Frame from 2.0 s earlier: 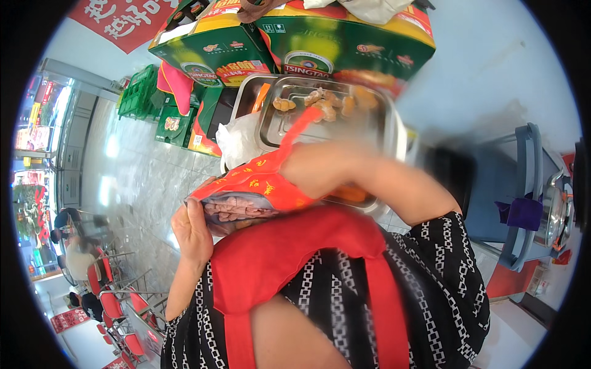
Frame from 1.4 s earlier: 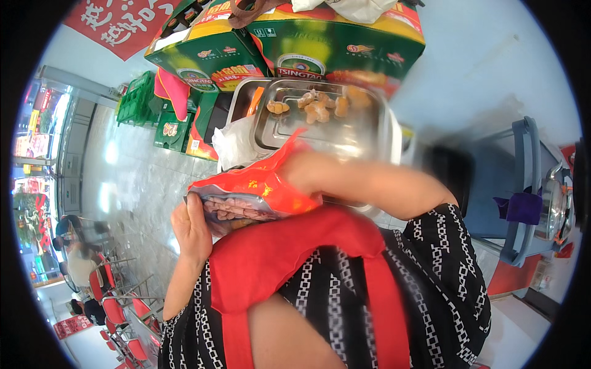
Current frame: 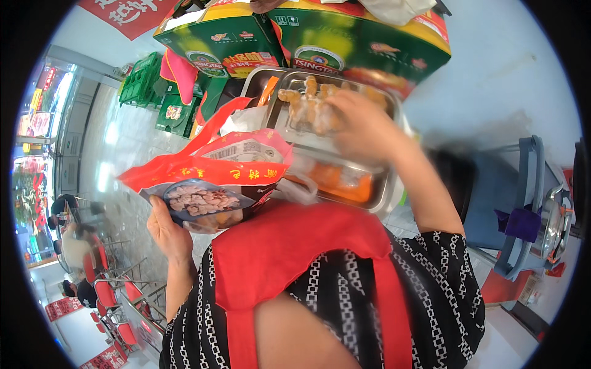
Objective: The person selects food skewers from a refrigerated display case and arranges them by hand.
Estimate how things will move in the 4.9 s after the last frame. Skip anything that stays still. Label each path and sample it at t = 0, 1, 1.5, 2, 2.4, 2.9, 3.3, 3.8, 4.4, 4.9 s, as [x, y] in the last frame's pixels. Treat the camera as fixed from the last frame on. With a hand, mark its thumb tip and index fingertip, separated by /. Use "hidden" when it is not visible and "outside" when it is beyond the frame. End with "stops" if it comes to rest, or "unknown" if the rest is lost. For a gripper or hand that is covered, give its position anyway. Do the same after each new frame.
red printed plastic food bag: [214, 186] [171, 225] [165, 227] [159, 251] [139, 259] [93, 230] [85, 200] [89, 184] [77, 153] [69, 137]
left hand: [153, 199]/[178, 193] [127, 243]/[111, 234] [131, 234]/[136, 216] [160, 255]/[153, 236] [147, 253]/[147, 244] [97, 225]/[99, 218] [88, 188]/[93, 194] [88, 170]/[89, 165] [77, 149]/[74, 149] [69, 131]/[68, 130]
right hand: [340, 133]/[333, 104] [388, 132]/[379, 134] [165, 229]/[164, 222] [145, 250]/[149, 246] [121, 257]/[117, 253] [86, 230]/[84, 225] [72, 200]/[70, 196] [82, 174]/[80, 175] [73, 149]/[74, 149] [62, 131]/[61, 137]

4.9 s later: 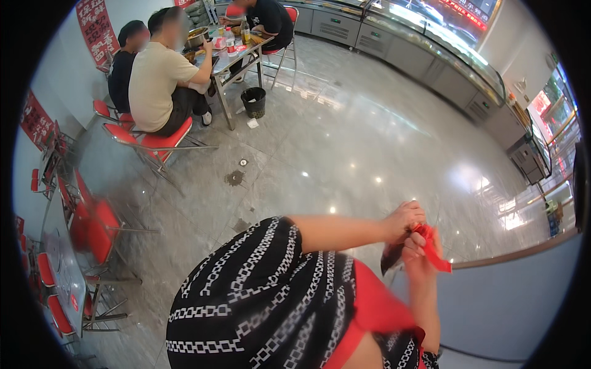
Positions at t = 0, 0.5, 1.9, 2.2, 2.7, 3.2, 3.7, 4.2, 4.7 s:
red printed plastic food bag: [397, 251] [398, 164] [445, 86] [439, 65] [431, 50] [453, 61] [450, 61] [451, 66] [452, 69]
left hand: [416, 231]/[421, 224] [426, 158]/[424, 158] [435, 75]/[433, 83] [426, 64]/[430, 76] [415, 42]/[421, 45] [447, 59]/[445, 58] [442, 57]/[448, 64] [443, 63]/[447, 68] [437, 79]/[436, 84]
right hand: [437, 226]/[419, 226] [429, 151]/[425, 132] [450, 74]/[453, 78] [449, 59]/[452, 63] [445, 52]/[447, 56] [460, 60]/[461, 64] [456, 60]/[458, 62] [457, 66]/[456, 70] [458, 70]/[458, 72]

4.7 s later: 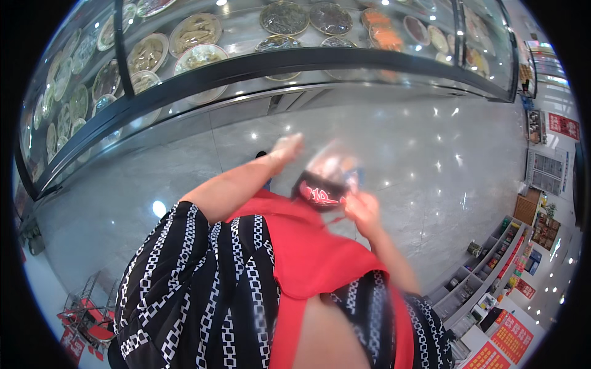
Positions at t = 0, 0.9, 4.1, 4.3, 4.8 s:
red printed plastic food bag: [328, 180] [336, 171] [214, 90] stops
stainless steel cabinet door: [240, 111] [180, 177] [167, 218] [164, 192] [178, 179]
left hand: [297, 134]/[301, 138] [273, 201]/[263, 199] [157, 249]/[152, 266] [167, 232]/[154, 243] [195, 226]/[191, 232]
right hand: [347, 196]/[346, 206] [352, 171]/[354, 178] [304, 164]/[304, 158] [300, 162]/[302, 160] [345, 162]/[347, 164]

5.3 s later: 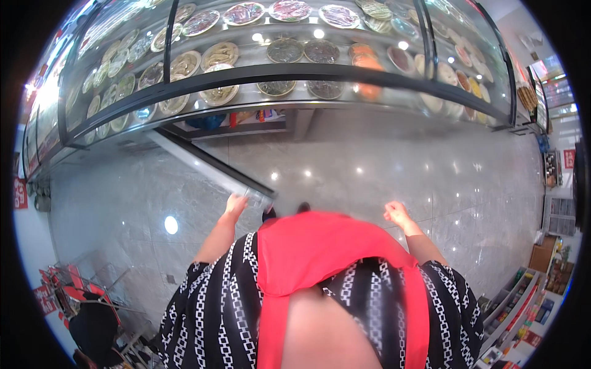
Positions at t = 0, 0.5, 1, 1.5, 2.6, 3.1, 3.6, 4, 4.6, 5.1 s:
stainless steel cabinet door: [211, 166] [217, 131] [217, 131] [217, 131] [217, 131] [217, 131] hidden hidden hidden hidden
left hand: [247, 198]/[247, 194] [224, 226]/[222, 223] [231, 287]/[234, 288] [232, 247]/[236, 248] [196, 312]/[202, 312] [153, 286]/[158, 286] [134, 270]/[138, 271] [102, 251]/[105, 252] [87, 221]/[92, 224] [52, 183]/[59, 187]
right hand: [385, 206]/[385, 208] [377, 190]/[377, 195] [331, 162]/[335, 166] [295, 171]/[300, 173] [235, 199]/[239, 199] [145, 193]/[147, 193] [150, 176]/[153, 177] [107, 182]/[110, 181] [70, 111]/[75, 106] [73, 107]/[75, 113]

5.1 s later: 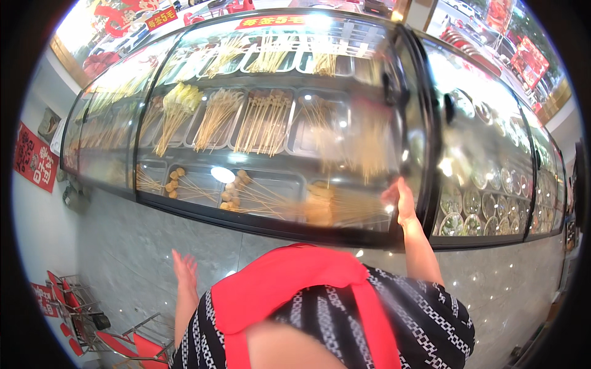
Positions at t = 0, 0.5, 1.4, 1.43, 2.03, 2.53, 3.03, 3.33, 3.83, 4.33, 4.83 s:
black-framed sliding glass door: [272, 120] [242, 116] [190, 114] [190, 113] [185, 121] stops
bunch of skewers with golden-brown pieces: [319, 125] [319, 125] [319, 125] [319, 125] [319, 125] [318, 122] [315, 122] [317, 125] [310, 125] [336, 113] [332, 108]
left hand: [173, 253]/[180, 256] [177, 200]/[184, 217] [173, 197]/[184, 211] [173, 197]/[185, 210] [174, 198]/[182, 218] [177, 201]/[182, 219] [182, 205]/[182, 221] [184, 207]/[182, 221] [167, 208]/[167, 219] [160, 202]/[147, 205] [169, 196]/[156, 189]
right hand: [401, 177]/[391, 188] [366, 185]/[367, 191] [222, 189]/[231, 182] [223, 188]/[231, 180] [337, 137]/[346, 138] [320, 122]/[333, 136] [300, 124]/[329, 121] [308, 134]/[315, 132] [305, 142]/[308, 145] [359, 131]/[366, 130] [361, 97]/[362, 94]

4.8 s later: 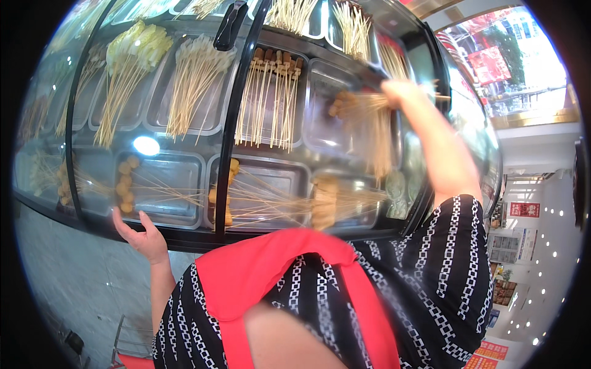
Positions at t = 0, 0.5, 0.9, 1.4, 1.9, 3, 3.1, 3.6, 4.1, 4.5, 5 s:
bunch of skewers with golden-brown pieces: [362, 102] [356, 102] [354, 96] [360, 94] [352, 108] [336, 104] stops
bunch of skewers with red meat: [380, 138] [380, 138] [380, 138] [380, 138] [380, 138] [380, 138] [380, 138] [380, 138] [380, 138] [380, 138] [374, 119]
left hand: [139, 213]/[117, 208] [139, 214]/[119, 208] [138, 211]/[122, 204] [138, 211]/[123, 204] [135, 211]/[121, 204] [130, 207]/[117, 202] [129, 205]/[115, 201] [126, 209]/[112, 213] [128, 211]/[115, 218] [128, 211]/[118, 217] [128, 216]/[118, 220]
right hand: [396, 103]/[393, 97] [398, 99]/[398, 95] [395, 87]/[398, 85] [400, 101]/[402, 103] [356, 140]/[351, 143] [332, 148]/[342, 137] [315, 184]/[319, 177] [340, 235]/[343, 231] [335, 231]/[339, 227] [379, 160]/[381, 159] [372, 128]/[373, 129]

